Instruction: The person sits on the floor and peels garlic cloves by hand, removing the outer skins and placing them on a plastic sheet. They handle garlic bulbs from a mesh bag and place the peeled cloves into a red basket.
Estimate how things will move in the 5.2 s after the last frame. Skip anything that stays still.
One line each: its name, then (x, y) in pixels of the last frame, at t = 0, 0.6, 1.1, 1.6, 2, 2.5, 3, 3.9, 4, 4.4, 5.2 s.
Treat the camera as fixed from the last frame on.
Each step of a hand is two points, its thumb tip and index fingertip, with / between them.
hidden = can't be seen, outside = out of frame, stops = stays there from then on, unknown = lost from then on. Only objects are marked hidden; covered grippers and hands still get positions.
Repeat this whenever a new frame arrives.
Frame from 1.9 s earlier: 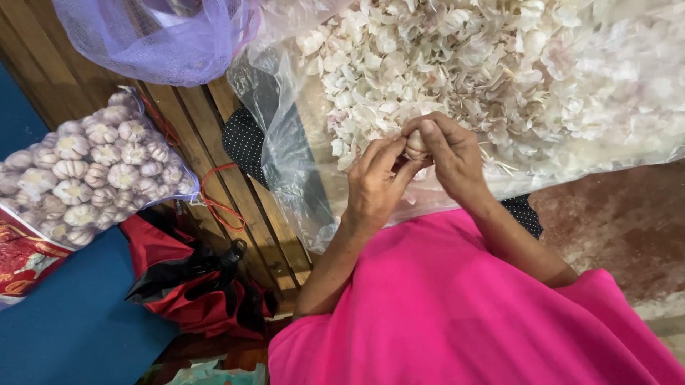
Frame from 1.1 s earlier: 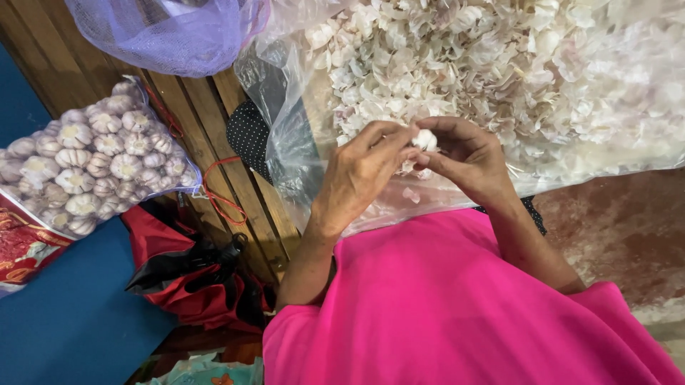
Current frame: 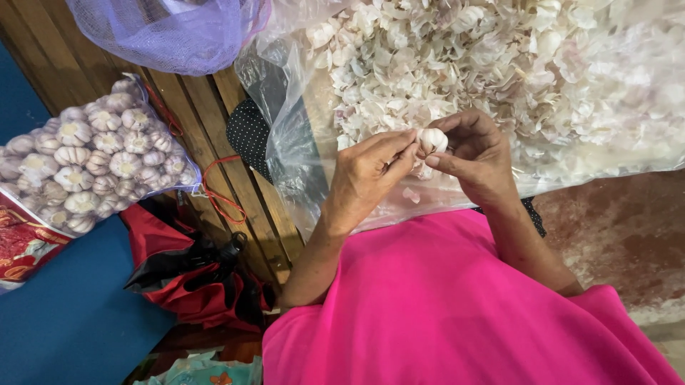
small white garlic bulb: (432, 142) (433, 141) (432, 151) (433, 153) (431, 152) (439, 140) (450, 140) (432, 144) (434, 138) (430, 138) (435, 132)
left hand: (416, 145)/(420, 140) (418, 150)/(418, 143) (406, 149)/(403, 150) (411, 164)/(414, 161) (407, 150)/(412, 147) (423, 149)/(424, 145) (406, 125)/(407, 121) (393, 123)/(387, 141) (407, 137)/(406, 132) (418, 145)/(419, 142) (418, 138)/(423, 133)
right hand: (428, 159)/(443, 126) (429, 159)/(447, 128) (428, 166)/(441, 134) (433, 165)/(432, 134) (435, 165)/(434, 128) (442, 152)/(442, 124) (458, 148)/(452, 116) (441, 154)/(435, 127) (436, 148)/(435, 119) (430, 154)/(435, 121) (435, 147)/(440, 117)

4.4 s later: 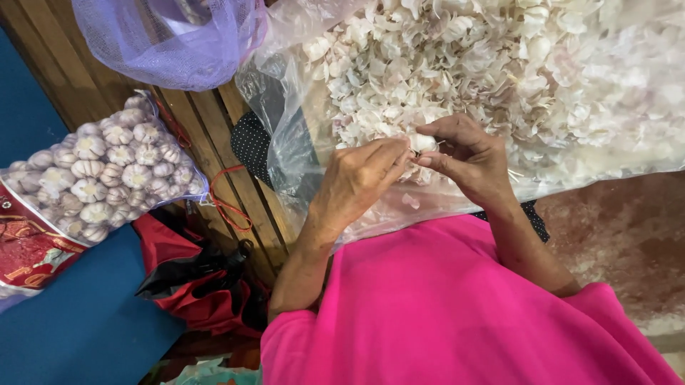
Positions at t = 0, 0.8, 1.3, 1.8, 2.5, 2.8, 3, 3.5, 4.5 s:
left hand: (408, 152)/(409, 148) (407, 145)/(412, 140) (389, 142)/(388, 138) (404, 149)/(406, 149) (402, 153)/(404, 152) (382, 143)/(386, 142) (404, 158)/(407, 144) (403, 155)/(405, 152) (399, 152)/(402, 149)
right hand: (423, 160)/(427, 128) (426, 153)/(431, 124) (431, 158)/(431, 128) (425, 158)/(431, 130) (426, 161)/(430, 131) (426, 155)/(423, 129) (417, 165)/(421, 131) (424, 162)/(428, 135) (419, 177)/(426, 137)

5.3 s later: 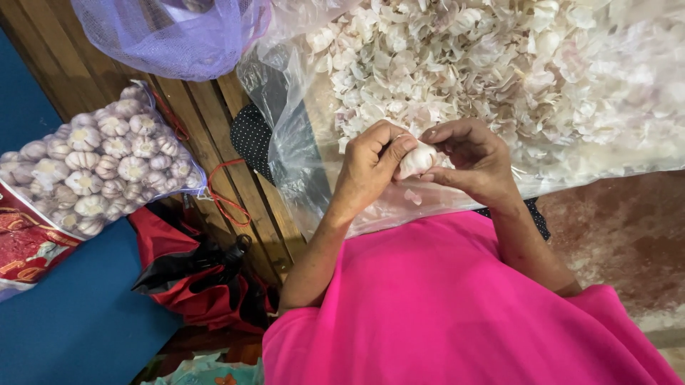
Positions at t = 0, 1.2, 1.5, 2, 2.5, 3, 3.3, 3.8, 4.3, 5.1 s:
small white garlic bulb: (416, 159) (424, 138) (422, 140) (410, 149) (404, 155) (404, 160) (406, 162) (412, 169) (414, 161) (397, 151)
left hand: (411, 137)/(412, 144) (431, 150)/(412, 119) (430, 148)/(419, 123) (412, 165)/(410, 126) (411, 171)/(409, 134) (406, 170)/(414, 142) (406, 174)/(408, 143) (411, 181)/(414, 153) (417, 184)/(406, 140) (411, 168)/(385, 141)
right hand: (422, 180)/(436, 138) (442, 125)/(434, 115) (445, 118)/(439, 128) (440, 125)/(427, 123) (422, 147)/(420, 141) (422, 160)/(418, 152) (433, 153)/(423, 147) (427, 148)/(424, 151) (418, 144)/(417, 146) (417, 152)/(417, 147)

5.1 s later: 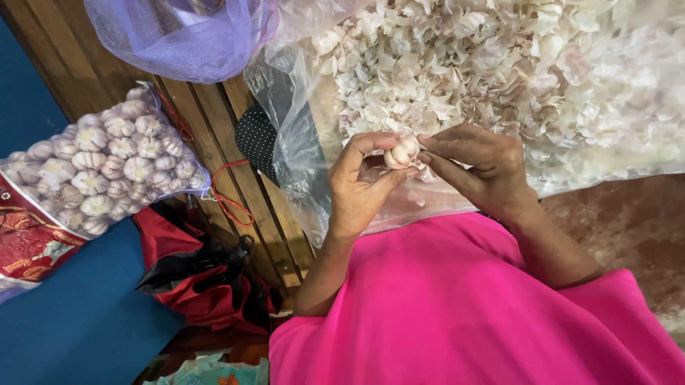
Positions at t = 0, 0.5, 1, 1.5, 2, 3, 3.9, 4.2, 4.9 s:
small white garlic bulb: (402, 153) (405, 153) (406, 150) (414, 167) (415, 166) (420, 159) (424, 163) (424, 164) (430, 160)
left hand: (416, 170)/(391, 143) (421, 175)/(395, 144) (418, 163)/(399, 128) (415, 177)/(417, 151) (416, 185)/(413, 147) (395, 158)/(404, 149) (410, 170)/(413, 166) (405, 158)/(406, 162) (415, 149)/(418, 145)
right hand: (422, 155)/(423, 149) (425, 134)/(429, 133) (416, 152)/(408, 130) (426, 172)/(426, 160) (427, 165)/(423, 163) (427, 166)/(424, 142) (411, 185)/(415, 145) (414, 184)/(417, 147) (434, 173)/(443, 141)

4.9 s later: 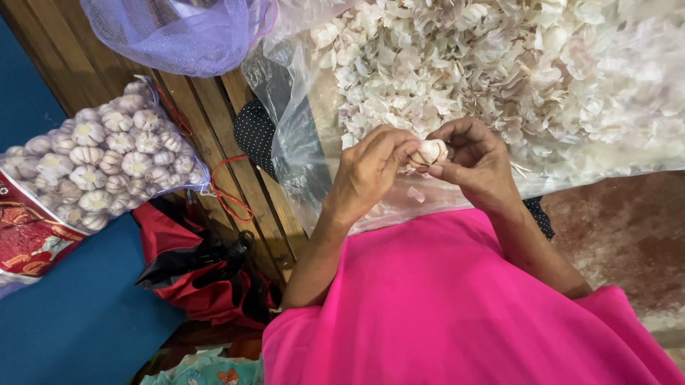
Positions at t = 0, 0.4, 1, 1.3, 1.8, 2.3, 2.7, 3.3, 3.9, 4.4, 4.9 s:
small white garlic bulb: (429, 155) (436, 152) (433, 168) (436, 148) (437, 142) (436, 146) (436, 148) (431, 151) (433, 146) (430, 154) (425, 154)
left hand: (413, 144)/(417, 141) (415, 157)/(417, 144) (405, 131)/(403, 131) (428, 154)/(428, 139) (417, 149)/(413, 139) (396, 134)/(396, 131) (423, 153)/(427, 152) (418, 142)/(422, 140) (421, 153)/(425, 139) (410, 145)/(413, 140) (415, 139)/(414, 140)
right hand: (433, 168)/(442, 137) (438, 168)/(447, 133) (434, 182)/(439, 149) (430, 162)/(442, 130) (430, 157)/(445, 125) (432, 158)/(444, 128) (430, 159)/(438, 129) (424, 162)/(436, 132) (423, 158)/(432, 131) (426, 164)/(433, 137) (423, 165)/(431, 136)

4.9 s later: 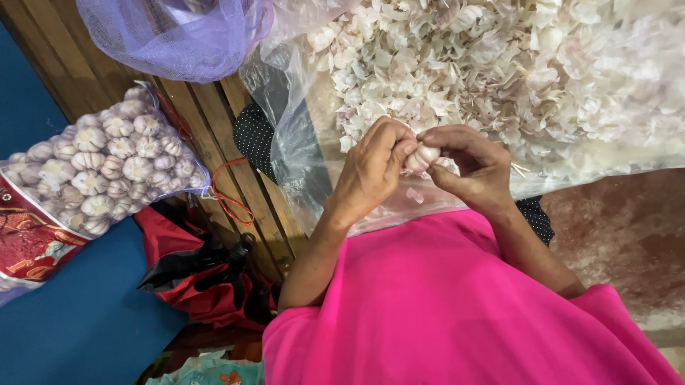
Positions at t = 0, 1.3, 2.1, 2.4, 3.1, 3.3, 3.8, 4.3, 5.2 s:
small white garlic bulb: (422, 156) (419, 158) (417, 162) (413, 161) (415, 170) (414, 177) (403, 159) (405, 164) (408, 165)
left hand: (411, 142)/(410, 142) (414, 171)/(419, 136) (408, 172)/(415, 138) (402, 171)/(407, 133) (407, 182)/(414, 152) (405, 187)/(415, 157) (405, 176)/(399, 140) (406, 178)/(404, 151) (406, 179)/(401, 155)
right hand: (420, 167)/(427, 139) (434, 156)/(434, 151) (436, 147)/(432, 143) (422, 171)/(425, 145) (428, 166)/(426, 156) (426, 160)/(426, 160) (416, 169)/(422, 141) (419, 170)/(418, 154) (411, 181)/(416, 138)

